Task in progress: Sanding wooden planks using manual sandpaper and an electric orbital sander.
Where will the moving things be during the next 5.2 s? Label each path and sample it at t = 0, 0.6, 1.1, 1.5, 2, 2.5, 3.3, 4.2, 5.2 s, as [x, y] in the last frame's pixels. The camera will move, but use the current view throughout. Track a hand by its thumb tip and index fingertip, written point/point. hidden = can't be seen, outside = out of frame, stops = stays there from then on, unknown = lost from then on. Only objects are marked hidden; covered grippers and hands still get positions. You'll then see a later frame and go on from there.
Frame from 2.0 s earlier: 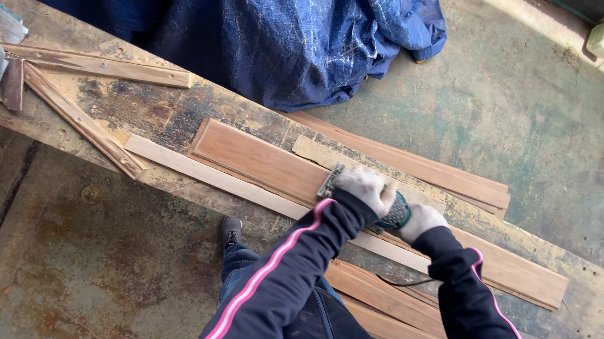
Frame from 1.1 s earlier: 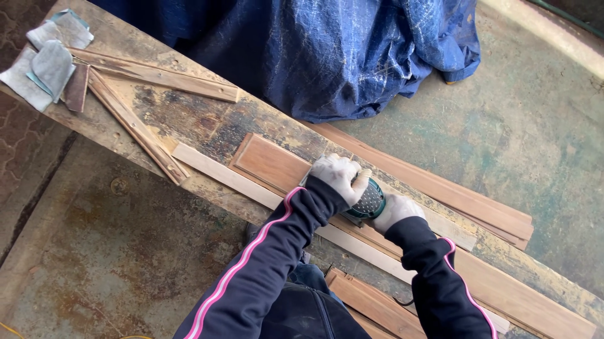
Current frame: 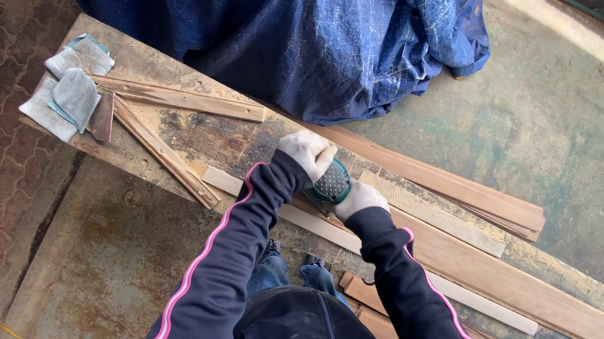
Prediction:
teal electric orbital sander: [327, 181] [315, 189] [306, 168] [300, 169] [357, 202] [435, 252] [327, 185] [427, 253] [426, 237]
left hand: [334, 149]/[327, 152] [313, 156]/[308, 160] [300, 134]/[297, 138] [292, 137]/[290, 142] [355, 174]/[350, 174] [439, 231]/[424, 227] [321, 160]/[317, 159] [434, 236]/[421, 231] [435, 213]/[416, 215]
right hand: [324, 203]/[342, 194] [315, 207]/[333, 200] [314, 187]/[324, 178] [311, 191]/[318, 178] [359, 220]/[372, 212] [428, 268]/[441, 260] [335, 201]/[341, 185] [424, 263]/[433, 255] [423, 254]/[435, 243]

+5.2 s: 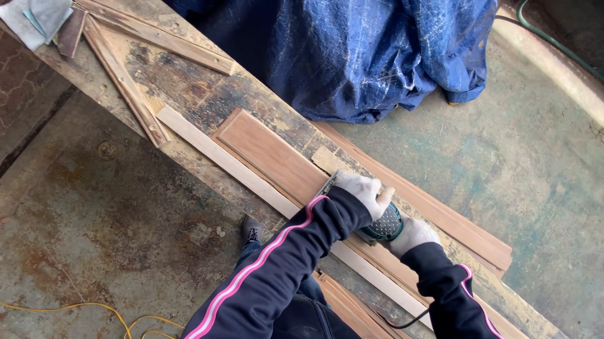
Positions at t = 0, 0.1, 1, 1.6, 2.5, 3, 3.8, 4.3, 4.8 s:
teal electric orbital sander: [381, 220] [363, 205] [285, 131] [418, 240] [409, 246] [311, 165] [330, 178] [361, 213] [263, 139]
left hand: [391, 190]/[373, 193] [370, 172]/[354, 176] [291, 89]/[280, 100] [438, 207]/[419, 208] [423, 215]/[406, 216] [312, 127]/[300, 139] [334, 138]/[321, 145] [364, 175]/[349, 184] [267, 98]/[256, 113]
right hand: [378, 240]/[393, 233] [362, 224]/[377, 217] [289, 157]/[308, 147] [407, 255]/[424, 257] [404, 261]/[419, 259] [314, 184]/[328, 176] [327, 198]/[349, 196] [354, 229]/[378, 232] [265, 163]/[288, 154]

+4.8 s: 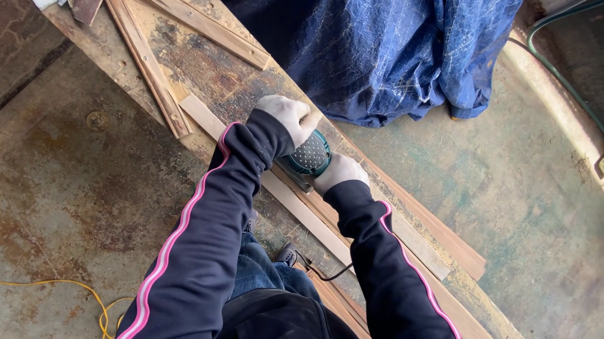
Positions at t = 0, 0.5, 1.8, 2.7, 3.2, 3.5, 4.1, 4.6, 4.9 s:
teal electric orbital sander: [308, 153] [394, 249] [303, 147] [383, 228] [313, 115] [324, 133] [393, 248] [335, 171] [320, 139]
left hand: [324, 113]/[304, 124] [410, 220]/[387, 220] [312, 102]/[294, 113] [396, 195]/[377, 197] [322, 67]/[305, 80] [335, 87]/[318, 95] [407, 215]/[389, 216] [349, 130]/[333, 136] [334, 93]/[317, 101]
right hand: [305, 177]/[327, 169] [380, 264]/[399, 264] [301, 173]/[322, 162] [374, 244]/[395, 240] [308, 141]/[332, 135] [320, 158]/[341, 152] [379, 259]/[397, 262] [326, 189]/[351, 188] [315, 164]/[337, 159]

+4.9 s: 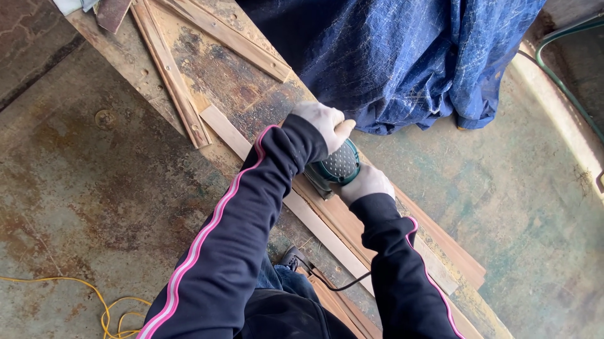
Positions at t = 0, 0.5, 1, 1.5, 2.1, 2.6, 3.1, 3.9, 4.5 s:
teal electric orbital sander: [337, 162] [349, 219] [312, 157] [385, 266] outside [443, 320] [387, 242] [414, 262] outside
left hand: [355, 121]/[337, 125] [363, 181]/[345, 184] [325, 114]/[310, 123] [403, 238]/[382, 237] outside/[468, 332] [468, 304]/[449, 296] [404, 217]/[389, 216] [429, 236]/[417, 233] [512, 333]/[490, 323]
right hand: [331, 185]/[352, 181] [342, 235]/[362, 232] [311, 177]/[327, 167] [380, 280]/[392, 273] outside [430, 329]/[440, 323] [390, 259]/[394, 251] [421, 288]/[418, 279] outside

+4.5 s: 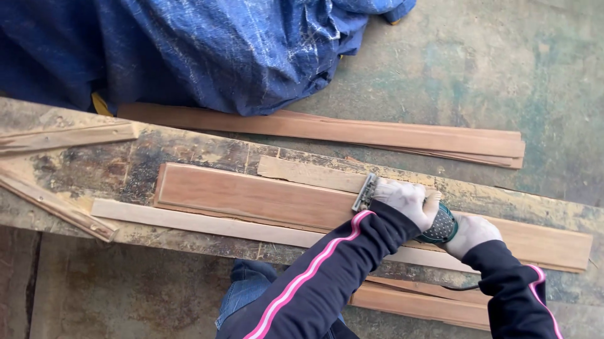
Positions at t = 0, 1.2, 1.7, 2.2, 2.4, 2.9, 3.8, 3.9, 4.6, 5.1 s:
teal electric orbital sander: [436, 222] [162, 171] [271, 200] [258, 196] [238, 181] [223, 166] [191, 192] [195, 169] [168, 167] [171, 182]
left hand: [433, 195]/[416, 197] [139, 138]/[146, 146] [252, 165]/[253, 170] [254, 147]/[254, 157] [233, 133]/[235, 141] [221, 120]/[223, 131] [182, 145]/[185, 155] [183, 122]/[188, 133] [155, 118]/[161, 131] [166, 135]/[176, 144]
right hand: [432, 237]/[440, 229] [179, 189]/[195, 173] [273, 219]/[300, 214] [246, 217]/[276, 212] [228, 204]/[256, 199] [214, 191]/[241, 187] [184, 211]/[215, 207] [188, 191]/[220, 191] [164, 189]/[193, 182] [183, 206]/[201, 199]

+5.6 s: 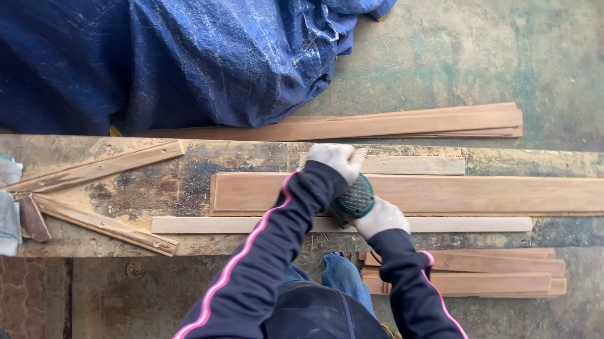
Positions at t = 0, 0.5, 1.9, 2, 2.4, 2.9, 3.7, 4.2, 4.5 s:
teal electric orbital sander: [353, 196] [437, 206] [269, 212] [261, 213] [331, 210] [460, 209] [437, 210] [320, 212] [300, 210]
left hand: [361, 151]/[350, 161] [444, 162]/[432, 169] [254, 171]/[251, 181] [249, 173]/[248, 181] [322, 171]/[315, 175] [467, 169]/[447, 176] [438, 171]/[420, 180] [306, 169]/[301, 183] [286, 168]/[283, 184]
right hand: [344, 212]/[364, 210] [423, 225]/[439, 232] [280, 226]/[290, 213] [281, 228]/[289, 216] [339, 227]/[348, 215] [447, 224]/[460, 217] [429, 226]/[445, 219] [318, 232]/[338, 215] [301, 231]/[320, 215]

